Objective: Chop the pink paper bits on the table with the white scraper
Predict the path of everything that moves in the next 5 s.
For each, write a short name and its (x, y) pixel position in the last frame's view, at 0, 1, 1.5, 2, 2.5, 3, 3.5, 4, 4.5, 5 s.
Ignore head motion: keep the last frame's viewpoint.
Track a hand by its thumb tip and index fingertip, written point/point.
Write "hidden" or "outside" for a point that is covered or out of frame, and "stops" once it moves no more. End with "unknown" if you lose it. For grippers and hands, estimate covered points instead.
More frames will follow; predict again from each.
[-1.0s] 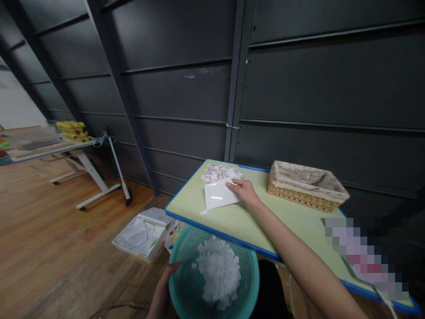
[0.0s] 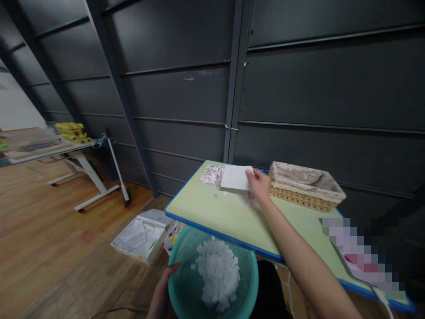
white plastic scraper: (236, 178) (237, 180) (236, 180) (234, 182) (230, 182) (234, 181) (234, 188) (227, 191) (229, 184) (238, 182)
right hand: (246, 171)/(245, 171) (248, 172)/(247, 171) (247, 172)/(246, 171) (243, 174)/(241, 172) (241, 174)/(239, 171) (242, 173)/(242, 171) (242, 176)/(240, 175) (234, 180)/(233, 181) (240, 175)/(237, 174) (247, 173)/(246, 172)

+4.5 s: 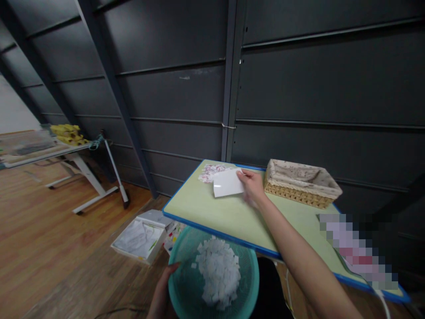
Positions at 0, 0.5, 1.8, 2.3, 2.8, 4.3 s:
white plastic scraper: (227, 183) (236, 181) (241, 174) (234, 175) (227, 178) (228, 178)
right hand: (237, 173)/(235, 173) (245, 172)/(244, 170) (250, 168)/(251, 166) (241, 173)/(242, 169) (234, 178)/(233, 174) (236, 175)/(234, 171)

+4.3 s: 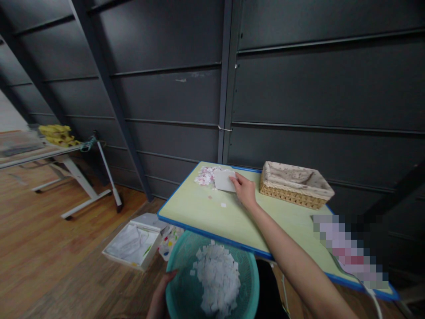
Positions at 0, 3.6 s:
white plastic scraper: (224, 180) (226, 195)
right hand: (232, 177)/(230, 173) (231, 182)/(230, 183)

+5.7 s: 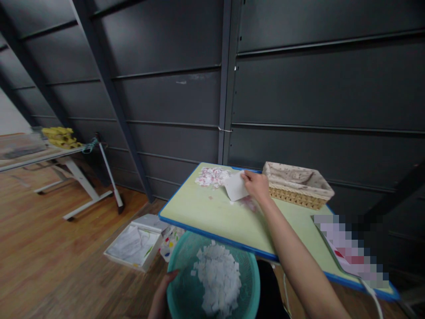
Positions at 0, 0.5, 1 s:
white plastic scraper: (236, 186) (238, 191) (241, 194)
right hand: (244, 175)/(242, 175) (244, 176)/(243, 182) (247, 181)/(247, 187)

